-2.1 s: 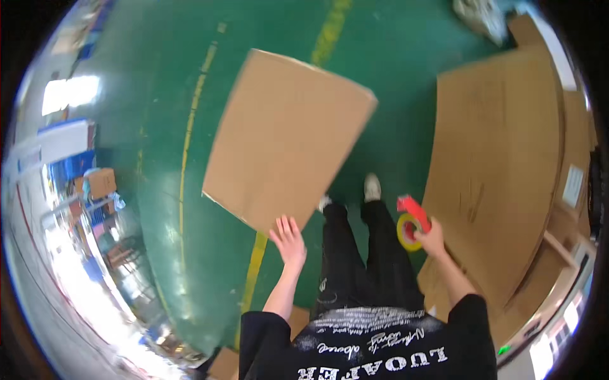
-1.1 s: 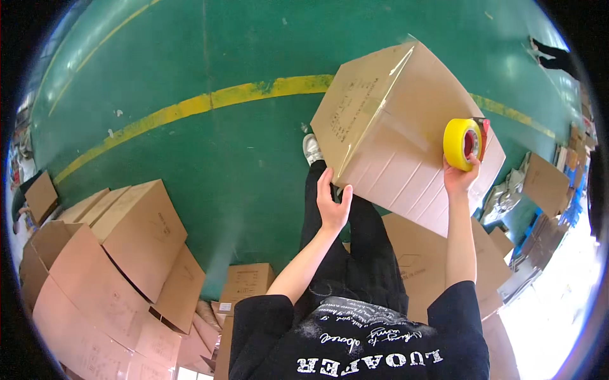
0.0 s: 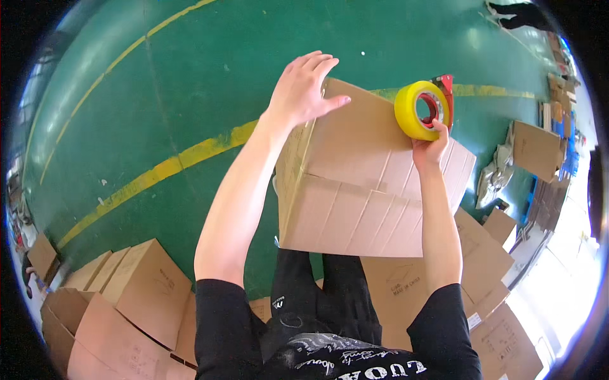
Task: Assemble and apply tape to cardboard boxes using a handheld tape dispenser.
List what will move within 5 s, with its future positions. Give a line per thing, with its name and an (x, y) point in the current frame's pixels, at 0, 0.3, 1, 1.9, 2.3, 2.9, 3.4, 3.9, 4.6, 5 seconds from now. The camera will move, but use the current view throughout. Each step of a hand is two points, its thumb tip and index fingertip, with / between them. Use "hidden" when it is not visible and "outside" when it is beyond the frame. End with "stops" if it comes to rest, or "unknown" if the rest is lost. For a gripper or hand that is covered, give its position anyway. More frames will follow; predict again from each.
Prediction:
red tape dispenser with yellow tape roll: (425, 107) (422, 110) (421, 111) (418, 125) (444, 193) hidden (407, 236) (434, 233) (387, 291) (372, 308)
brown cardboard box: (371, 173) (377, 175) (375, 175) (418, 206) (406, 201) hidden hidden outside stops
left hand: (346, 95)/(336, 59) (340, 100)/(323, 85) (310, 77)/(290, 68) (297, 215)/(288, 199) (303, 203)/(279, 195) unknown
right hand: (434, 121)/(429, 110) (430, 122)/(425, 114) (430, 123)/(427, 113) (424, 136)/(421, 132) (445, 201)/(438, 194) unknown

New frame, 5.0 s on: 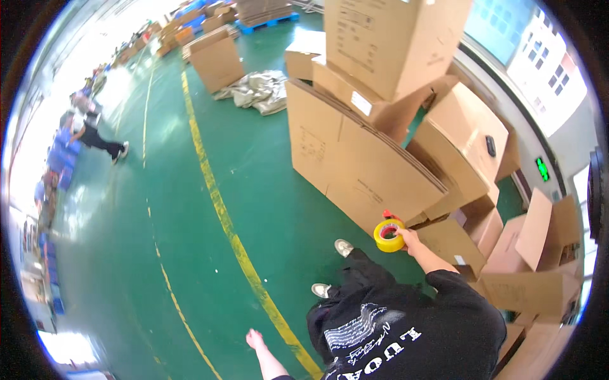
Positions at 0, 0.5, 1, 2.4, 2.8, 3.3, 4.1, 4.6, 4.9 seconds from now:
red tape dispenser with yellow tape roll: (389, 233) (423, 188) (420, 185) (419, 175) (385, 160) (344, 163) (319, 208) (296, 204) (293, 216)
brown cardboard box: (357, 161) (357, 161) (346, 162) (344, 188) (310, 192) (286, 210) (272, 242) (275, 243) (274, 256)
left hand: (249, 327)/(253, 332) (340, 172)/(333, 171) (337, 119)/(326, 110) (299, 169)/(295, 170) (269, 222)/(263, 223) (234, 280)/(229, 270) (239, 307)/(228, 305) (248, 316)/(238, 315) (250, 320)/(237, 319)
right hand: (396, 232)/(397, 231) (431, 193)/(431, 183) (428, 190)/(427, 181) (428, 174)/(425, 169) (396, 160)/(395, 149) (350, 165)/(352, 154) (328, 209)/(326, 195) (306, 201)/(297, 191) (304, 211)/(294, 201)

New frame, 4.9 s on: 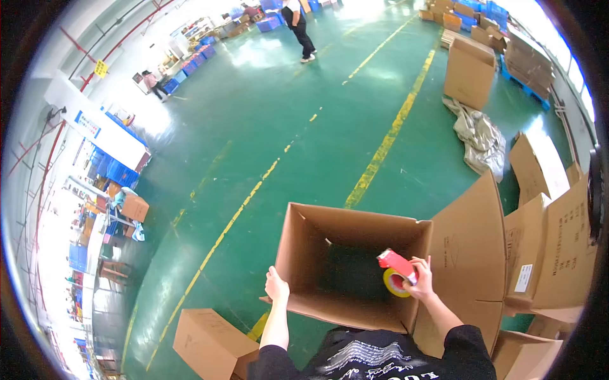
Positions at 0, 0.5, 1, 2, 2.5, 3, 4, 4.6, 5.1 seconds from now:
red tape dispenser with yellow tape roll: (398, 274) (395, 270) (383, 267) (379, 273) (382, 272) (382, 169) (359, 249) (395, 259) (338, 244)
brown cardboard box: (350, 266) (357, 266) (350, 269) (360, 269) (361, 262) (359, 258) (351, 265) (351, 264) (333, 270)
left hand: (279, 279)/(273, 269) (303, 282)/(295, 268) (342, 301)/(321, 280) (370, 301)/(338, 283) (376, 297)/(346, 280) (374, 293)/(343, 277) (348, 308)/(322, 289) (362, 272)/(342, 259) (369, 266)/(350, 255)
right hand: (407, 281)/(412, 267) (402, 279)/(408, 265) (390, 276)/(396, 262) (386, 274)/(387, 271) (389, 270)/(389, 266) (391, 176)/(387, 175) (366, 250)/(366, 246) (400, 263)/(400, 258) (346, 249)/(346, 234)

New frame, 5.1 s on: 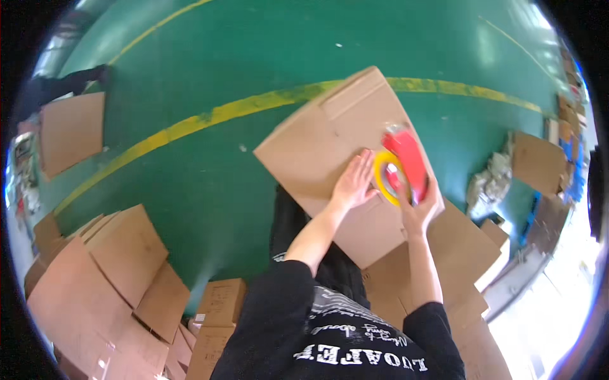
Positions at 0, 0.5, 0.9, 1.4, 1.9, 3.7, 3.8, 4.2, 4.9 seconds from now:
red tape dispenser with yellow tape roll: (401, 167) (346, 110) (351, 134) (348, 134) (337, 130) (335, 132) (338, 126) (346, 129) (358, 128)
brown cardboard box: (347, 166) (349, 169) (359, 171) (363, 167) (359, 169) (357, 169) (355, 162) (352, 167) (357, 162)
left hand: (377, 192)/(372, 160) (397, 193)/(396, 177) (399, 221)/(408, 206) (398, 233)/(408, 217) (395, 244)/(405, 231) (385, 220)/(394, 216) (386, 218)/(394, 217) (384, 224)/(389, 218) (335, 91)/(341, 106)
right hand: (405, 185)/(422, 172) (353, 134)/(373, 119) (356, 152)/(370, 135) (352, 155)/(367, 137) (344, 151)/(356, 133) (342, 148)/(352, 133) (344, 144)/(355, 130) (350, 150)/(363, 131) (360, 152)/(374, 134)

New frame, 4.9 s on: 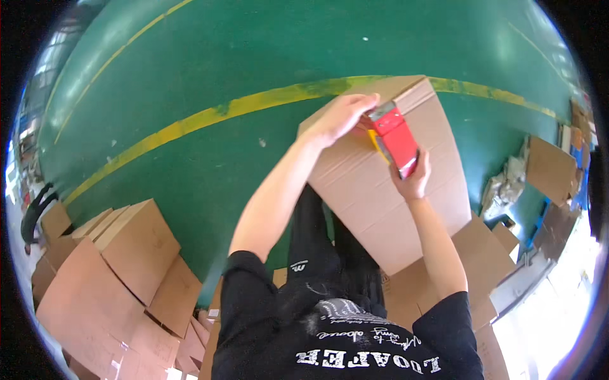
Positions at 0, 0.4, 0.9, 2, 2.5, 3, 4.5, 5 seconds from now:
red tape dispenser with yellow tape roll: (392, 136) (385, 137) (368, 135) (404, 181) (404, 182) (404, 183) (425, 256) (424, 251)
brown cardboard box: (385, 171) (385, 171) (385, 171) (385, 171) (386, 167) (391, 160) (383, 169) (387, 171)
left hand: (375, 96)/(378, 112) (377, 99)/(378, 110) (353, 98)/(353, 103) (343, 75)/(333, 80) (353, 107)/(345, 102) (360, 105)/(362, 79) (333, 129)/(357, 89) (338, 129)/(371, 91)
right hand: (393, 161)/(409, 144) (388, 163)/(406, 144) (380, 160)/(394, 140) (406, 200)/(423, 183) (406, 203)/(422, 183) (406, 204)/(425, 184) (425, 269)/(435, 262) (426, 263)/(434, 257)

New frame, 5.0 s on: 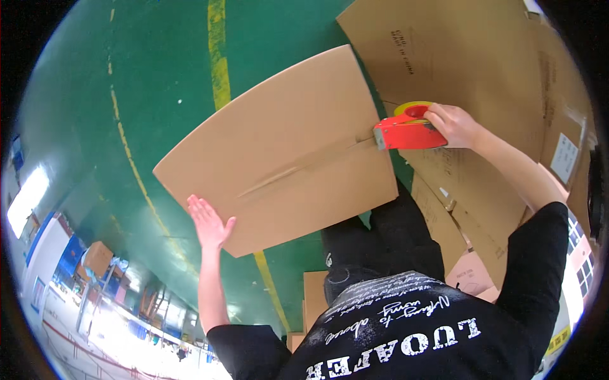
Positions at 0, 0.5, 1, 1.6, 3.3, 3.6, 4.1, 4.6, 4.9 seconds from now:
red tape dispenser with yellow tape roll: (411, 128) (416, 121) (367, 145) (330, 169) (411, 128) (350, 88) (283, 70) (278, 66) (256, 55)
brown cardboard box: (284, 157) (272, 154) (267, 154) (261, 156) (233, 193) (237, 199) (208, 221) (234, 188) (240, 182)
left hand: (234, 216)/(199, 198) (359, 172)/(335, 129) unknown
right hand: (435, 129)/(430, 115) (439, 125)/(431, 106) (394, 142)/(388, 134) (354, 163)/(348, 158) (421, 136)/(417, 130) (360, 101)/(352, 89) (295, 81)/(290, 69) (288, 75)/(283, 66) (274, 57)/(266, 43)

